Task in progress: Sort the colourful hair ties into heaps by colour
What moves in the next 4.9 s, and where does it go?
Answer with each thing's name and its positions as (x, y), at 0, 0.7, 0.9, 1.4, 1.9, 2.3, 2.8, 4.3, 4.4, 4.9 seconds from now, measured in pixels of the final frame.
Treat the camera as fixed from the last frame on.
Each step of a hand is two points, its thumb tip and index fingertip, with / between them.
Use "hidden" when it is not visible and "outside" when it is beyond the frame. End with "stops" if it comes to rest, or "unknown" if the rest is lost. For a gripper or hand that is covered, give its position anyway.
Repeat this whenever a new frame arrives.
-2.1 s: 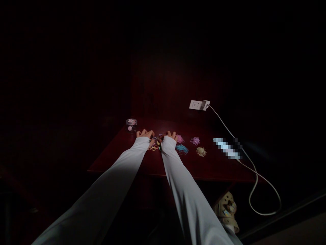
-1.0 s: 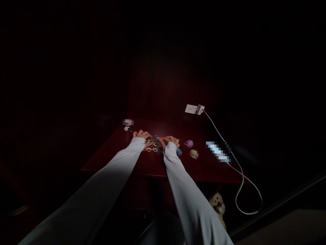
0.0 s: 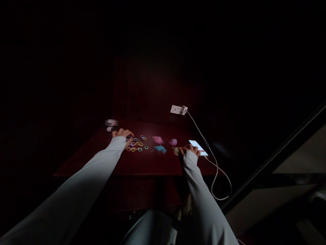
right hand: (181, 147)/(180, 148) (146, 139)/(146, 139) (140, 140)/(141, 139) (140, 140)/(141, 139) (142, 137)/(141, 139) (142, 137)/(142, 139) (137, 138)/(137, 140) stops

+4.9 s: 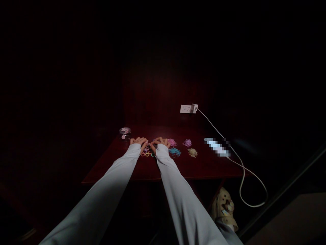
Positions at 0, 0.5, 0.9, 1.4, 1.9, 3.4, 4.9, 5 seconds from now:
left hand: (146, 141)/(147, 145) (145, 140)/(145, 144) (145, 141)/(145, 145) (150, 147)/(152, 147) (154, 152)/(158, 152) (143, 138)/(145, 142) (138, 141)/(139, 142) (137, 140)/(139, 142)
right hand: (151, 142)/(151, 145) (180, 141)/(180, 142) (196, 146)/(196, 148) (188, 149)/(187, 146) (180, 149)/(180, 146) (168, 152)/(167, 150) (151, 142)/(152, 145) (153, 141)/(153, 144)

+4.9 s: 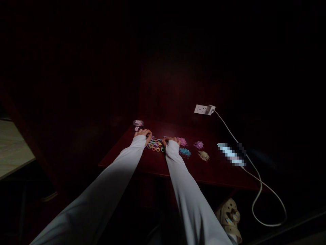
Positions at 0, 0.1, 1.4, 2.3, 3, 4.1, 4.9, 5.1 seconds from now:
left hand: (150, 135)/(151, 136) (150, 135)/(151, 136) (148, 135)/(148, 136) (150, 139)/(153, 140) (153, 143)/(155, 142) (153, 144)/(154, 143) (150, 140)/(153, 140) (151, 140)/(153, 140)
right hand: (163, 139)/(163, 141) (164, 138)/(164, 140) (204, 146)/(202, 147) (164, 143)/(161, 143) (161, 144)/(159, 144) stops

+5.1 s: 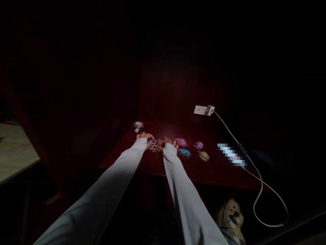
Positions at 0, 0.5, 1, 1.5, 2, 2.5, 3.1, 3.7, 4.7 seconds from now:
left hand: (151, 141)/(153, 141) (153, 139)/(155, 139) (155, 139)/(154, 142) (156, 138)/(154, 141) (155, 138)/(154, 141) (154, 138)/(153, 141) (153, 137)/(153, 139) (141, 137)/(147, 136) (146, 139)/(146, 138)
right hand: (159, 144)/(159, 144) (158, 141)/(158, 143) (158, 141)/(157, 142) (157, 141)/(157, 143) (179, 141)/(178, 141) (207, 153)/(207, 153) (209, 151)/(207, 152) (163, 144)/(162, 142) (162, 145)/(161, 142)

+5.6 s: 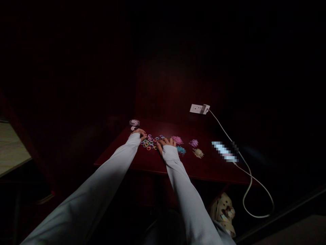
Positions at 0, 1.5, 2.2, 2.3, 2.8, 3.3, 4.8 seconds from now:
left hand: (145, 136)/(144, 137) (156, 139)/(154, 140) (151, 137)/(151, 138) (151, 137)/(151, 138) (151, 138)/(150, 139) (146, 134)/(147, 135) (135, 134)/(140, 134)
right hand: (157, 143)/(157, 141) (159, 138)/(158, 142) (210, 145)/(208, 148) (212, 147)/(211, 150) (203, 148)/(203, 150) (208, 145)/(205, 147) (160, 146)/(160, 143)

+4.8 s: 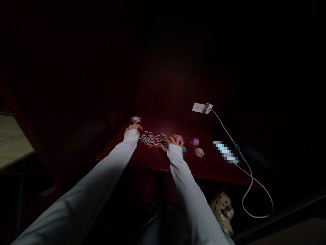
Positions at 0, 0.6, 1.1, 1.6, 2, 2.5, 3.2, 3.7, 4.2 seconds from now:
green hair tie: hidden (161, 145) (165, 148) (180, 156) stops
left hand: (137, 131)/(141, 131) (143, 132)/(145, 133) (144, 133)/(145, 133) (144, 133)/(144, 133) (144, 133)/(145, 134) (144, 133)/(145, 133) (145, 134)/(146, 134) (148, 137)/(151, 137) (149, 138)/(152, 138)
right hand: (161, 143)/(161, 141) (160, 144)/(162, 146) (165, 146)/(167, 147) (180, 155)/(183, 156) (182, 151)/(183, 155) (183, 151)/(183, 157) (164, 147)/(166, 143) (163, 145)/(164, 143) (182, 147)/(183, 149)

